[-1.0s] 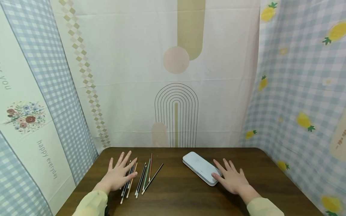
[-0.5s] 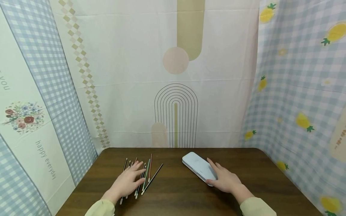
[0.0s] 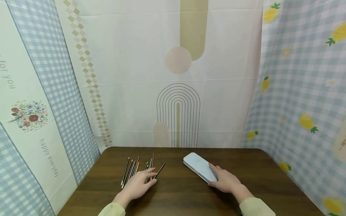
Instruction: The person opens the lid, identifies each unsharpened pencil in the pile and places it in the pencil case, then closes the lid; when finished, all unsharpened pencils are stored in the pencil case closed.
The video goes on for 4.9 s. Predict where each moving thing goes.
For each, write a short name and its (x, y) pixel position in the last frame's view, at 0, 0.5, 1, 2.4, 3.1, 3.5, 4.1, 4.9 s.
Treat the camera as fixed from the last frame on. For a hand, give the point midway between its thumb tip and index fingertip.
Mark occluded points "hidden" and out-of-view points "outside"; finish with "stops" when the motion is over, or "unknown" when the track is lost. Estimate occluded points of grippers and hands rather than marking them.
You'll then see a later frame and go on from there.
light blue pencil case: (201, 167) (199, 171) (195, 174) (194, 177) stops
left hand: (158, 176) (174, 176) (183, 175) (182, 178) stops
right hand: (209, 173) (210, 175) (209, 178) (201, 185) stops

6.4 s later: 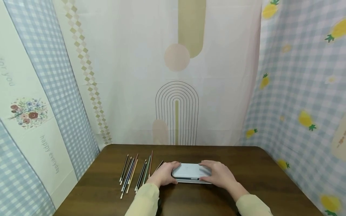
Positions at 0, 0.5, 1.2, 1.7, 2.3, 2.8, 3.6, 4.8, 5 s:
left hand: (181, 172) (184, 169) (183, 165) (181, 159) (179, 156) (174, 165) (174, 169) stops
right hand: (200, 171) (212, 168) (217, 174) (216, 168) (210, 166) stops

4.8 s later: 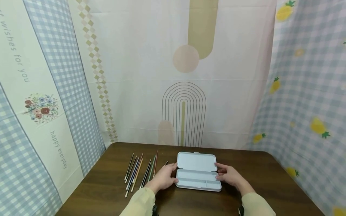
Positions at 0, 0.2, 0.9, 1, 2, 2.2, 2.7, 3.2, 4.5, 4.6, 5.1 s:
dark green pencil: (166, 163) (166, 163) (166, 163) (166, 163) (166, 163) (166, 163) (166, 163) (163, 175) (163, 177) (163, 177) (159, 177)
left hand: (179, 171) (178, 170) (150, 164) (147, 165) (155, 179) stops

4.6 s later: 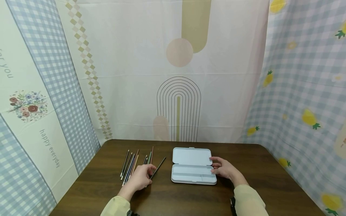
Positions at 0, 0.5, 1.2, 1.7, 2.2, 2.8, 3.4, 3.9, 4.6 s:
dark green pencil: (155, 172) (155, 172) (157, 172) (159, 171) (158, 168) (159, 161) (170, 167) (182, 171) (189, 168)
left hand: (155, 175) (154, 174) (153, 174) (153, 173) (153, 172) (153, 168) (162, 173) (171, 174) (178, 170)

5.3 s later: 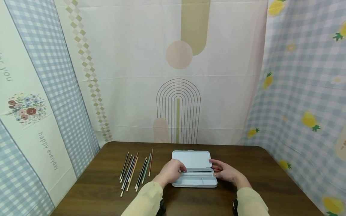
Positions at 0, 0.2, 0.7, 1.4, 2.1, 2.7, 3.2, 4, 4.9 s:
left hand: (184, 172) (184, 171) (184, 172) (183, 172) (185, 174) (185, 172) (179, 166) (157, 162) (155, 165)

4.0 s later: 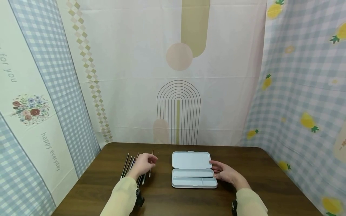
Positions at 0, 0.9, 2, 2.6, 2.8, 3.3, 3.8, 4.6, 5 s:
red pencil: (151, 163) (152, 163) (157, 165) (158, 165) (158, 165) (157, 165) (159, 163) (163, 156) (165, 156)
left hand: (157, 162) (156, 165) (158, 168) (160, 168) (159, 168) (158, 167) (156, 166) (159, 162) (160, 162)

